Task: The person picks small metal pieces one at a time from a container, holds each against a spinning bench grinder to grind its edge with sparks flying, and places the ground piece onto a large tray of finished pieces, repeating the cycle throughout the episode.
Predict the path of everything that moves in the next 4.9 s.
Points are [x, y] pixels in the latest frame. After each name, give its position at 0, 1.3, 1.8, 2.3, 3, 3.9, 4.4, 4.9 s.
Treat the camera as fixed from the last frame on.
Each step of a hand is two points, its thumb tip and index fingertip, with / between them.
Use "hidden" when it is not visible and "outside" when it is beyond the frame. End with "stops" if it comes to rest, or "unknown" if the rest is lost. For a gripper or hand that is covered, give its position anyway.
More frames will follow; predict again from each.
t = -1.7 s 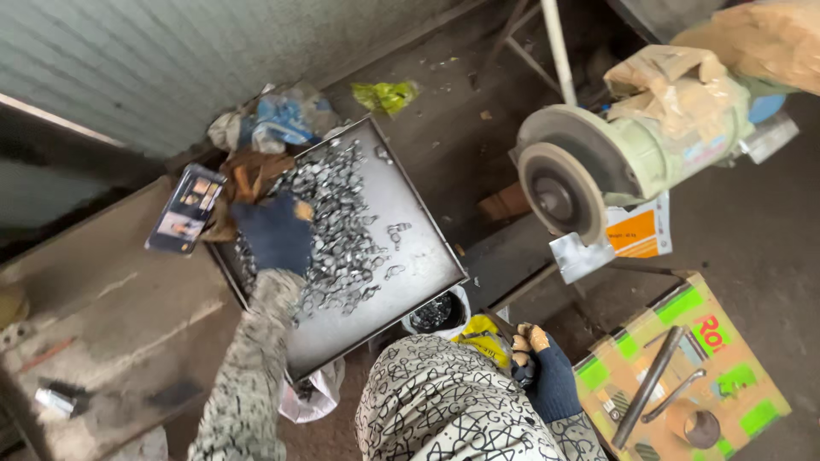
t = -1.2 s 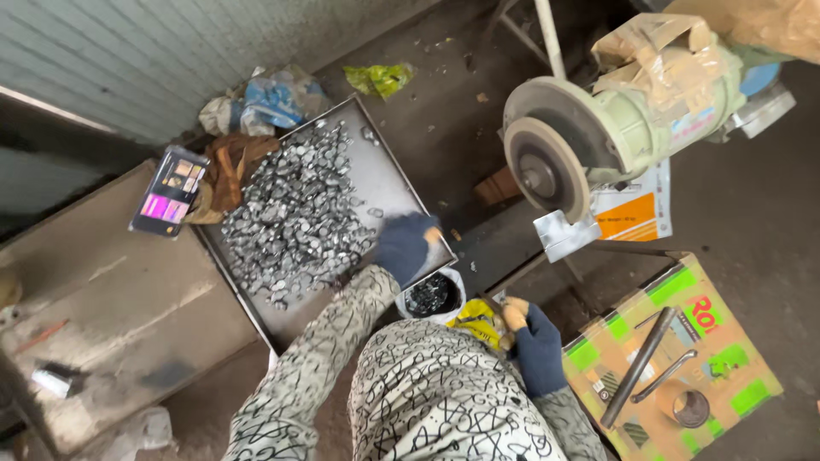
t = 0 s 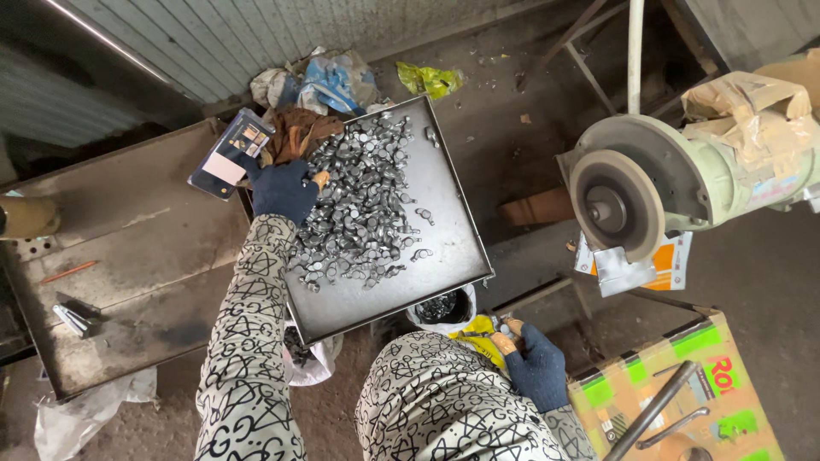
small metal piece: hidden [572, 322] [632, 272] [644, 269] hidden hidden hidden hidden
small metal piece: hidden hidden hidden hidden hidden [633, 271] [583, 352] hidden
left hand: [321, 179]/[305, 178] [561, 307]/[564, 297] [613, 273]/[605, 261] [624, 297]/[619, 286] [538, 322]/[546, 304] [610, 275]/[611, 263] [539, 282]/[538, 264] [567, 301]/[566, 286]
right hand: [499, 338]/[508, 324] [572, 333]/[585, 316] [634, 287]/[646, 278] [650, 286]/[653, 275] [572, 342]/[575, 314] [634, 283]/[642, 268] [598, 329]/[583, 331] [563, 322]/[575, 310]

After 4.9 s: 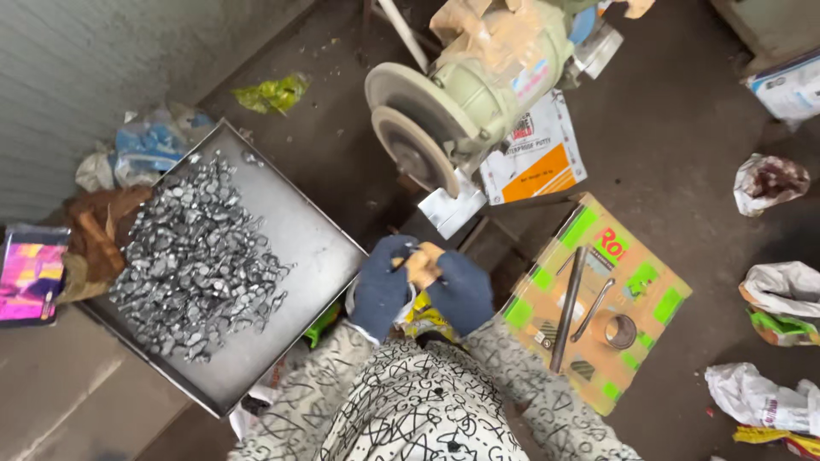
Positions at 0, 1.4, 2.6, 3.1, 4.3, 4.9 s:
small metal piece: hidden hidden [461, 201] [458, 204] [461, 361] [483, 390]
left hand: [413, 255]/[412, 241] [288, 278]/[290, 266] [442, 205]/[435, 198] [446, 222]/[446, 214] [433, 368]/[437, 342] [459, 390]/[481, 351]
right hand: [415, 277]/[426, 260] [500, 290]/[443, 279] [461, 211]/[469, 197] [466, 216]/[467, 195] [464, 363]/[474, 335] [479, 395]/[505, 372]

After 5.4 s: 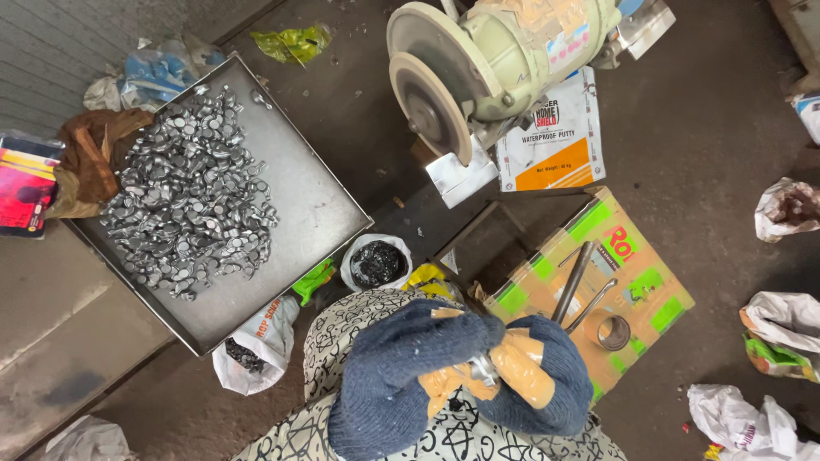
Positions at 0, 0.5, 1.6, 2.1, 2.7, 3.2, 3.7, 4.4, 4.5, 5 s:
small metal piece: [483, 369] [465, 298] [469, 170] [484, 225] hidden hidden hidden hidden hidden hidden
small metal piece: hidden hidden hidden hidden hidden [456, 207] [472, 169] [468, 165] [471, 165] [463, 299]
left hand: [460, 367]/[476, 332] [442, 296]/[452, 273] [442, 183]/[446, 170] [458, 235]/[453, 220] [289, 124]/[283, 113] [438, 203]/[437, 191] [459, 177]/[449, 164] [446, 180]/[449, 170] [451, 186]/[454, 176] [426, 303]/[444, 277]
right hand: [469, 356]/[500, 333] [466, 317]/[490, 288] [471, 182]/[474, 162] [497, 210]/[483, 209] [431, 282]/[419, 281] [445, 221]/[460, 198] [468, 183]/[482, 170] [475, 173]/[477, 154] [478, 176]/[486, 156] [466, 311]/[478, 286]

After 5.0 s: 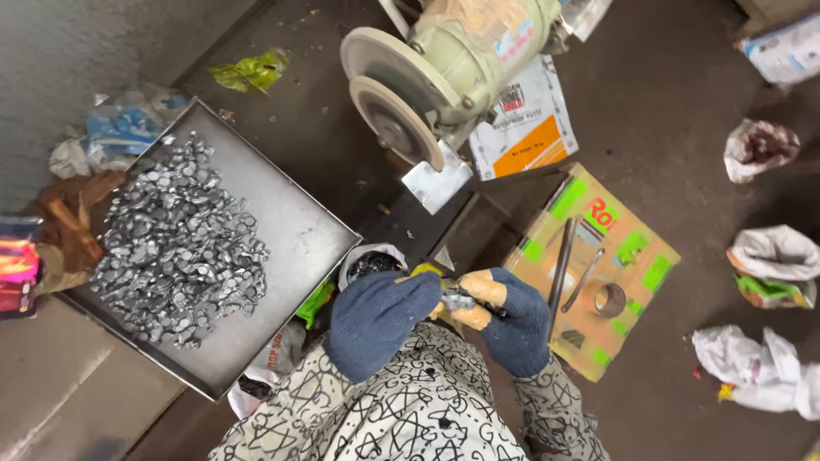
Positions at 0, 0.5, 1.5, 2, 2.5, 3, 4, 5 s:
small metal piece: [455, 301] [449, 291] [440, 170] hidden hidden hidden hidden hidden
small metal piece: hidden hidden hidden hidden [433, 199] [445, 174] [442, 265] hidden
left hand: [421, 311]/[433, 285] [430, 298]/[433, 274] [428, 187]/[428, 180] [250, 203]/[241, 183] [420, 197]/[425, 184] [433, 182]/[420, 174] [399, 251]/[382, 241] [424, 213]/[418, 200]
right hand: [460, 312]/[467, 286] [451, 308]/[462, 274] [451, 176]/[451, 156] [406, 272]/[408, 267] [439, 216]/[447, 191] [446, 189]/[456, 173] [466, 232]/[442, 239] [435, 213]/[443, 187]

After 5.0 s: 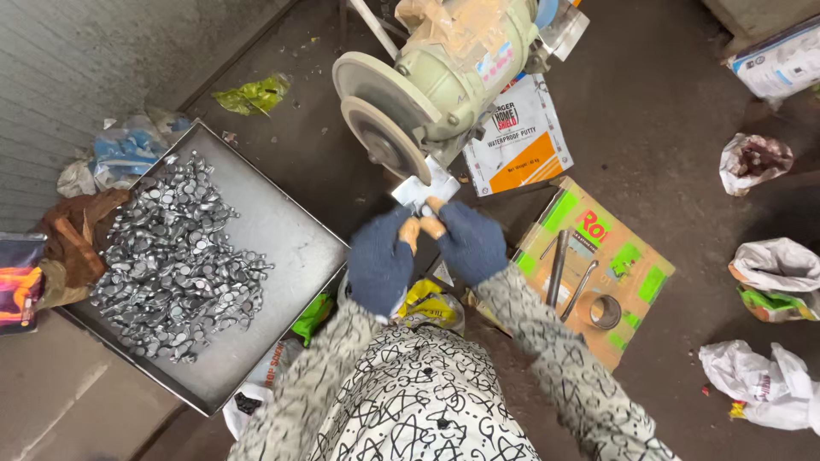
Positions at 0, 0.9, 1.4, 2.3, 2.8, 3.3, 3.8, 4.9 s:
small metal piece: [425, 211] [429, 187] [408, 298] hidden hidden hidden hidden hidden
small metal piece: hidden hidden hidden hidden hidden hidden [434, 207] [428, 190]
left hand: [412, 225]/[406, 213] [420, 203]/[419, 188] [269, 254]/[257, 233] [409, 197]/[407, 187] [425, 220]/[418, 203] [298, 250]/[302, 232] [417, 203]/[419, 184] [415, 212]/[416, 198]
right hand: [423, 225]/[430, 201] [439, 186]/[435, 173] [413, 276]/[399, 280] [433, 202]/[442, 189] [453, 194]/[450, 179] [377, 283]/[381, 292] [429, 220]/[436, 193] [438, 200]/[435, 182]

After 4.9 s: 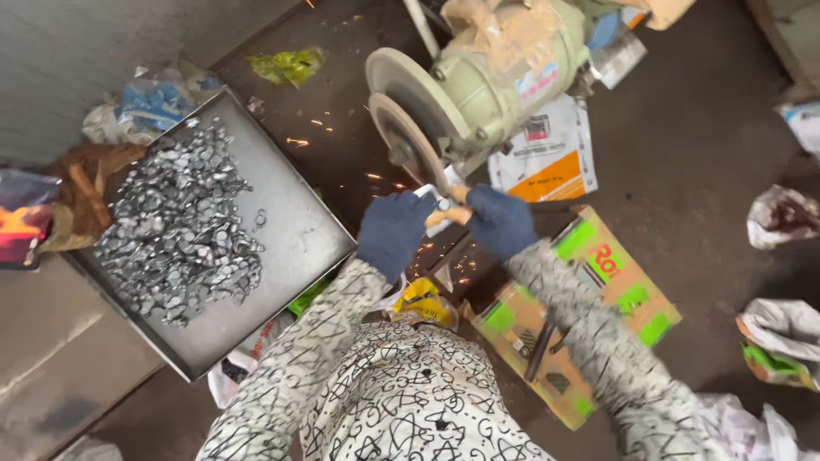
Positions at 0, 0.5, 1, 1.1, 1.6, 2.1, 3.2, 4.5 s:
small metal piece: [443, 204] [431, 314] [417, 315] [419, 308] [445, 204] [448, 200] hidden hidden
small metal piece: hidden hidden hidden hidden hidden hidden [430, 231] [445, 198]
left hand: [426, 223]/[429, 210] [406, 322]/[413, 294] [386, 321]/[401, 294] [394, 317]/[404, 287] [426, 215]/[427, 194] [426, 212]/[428, 195] [420, 245]/[430, 214] [433, 211]/[432, 198]
right hand: [451, 217]/[451, 197] [430, 325]/[443, 296] [414, 324]/[429, 297] [418, 319]/[432, 289] [443, 215]/[455, 200] [450, 210]/[452, 191] [440, 243]/[443, 231] [457, 205]/[454, 187]

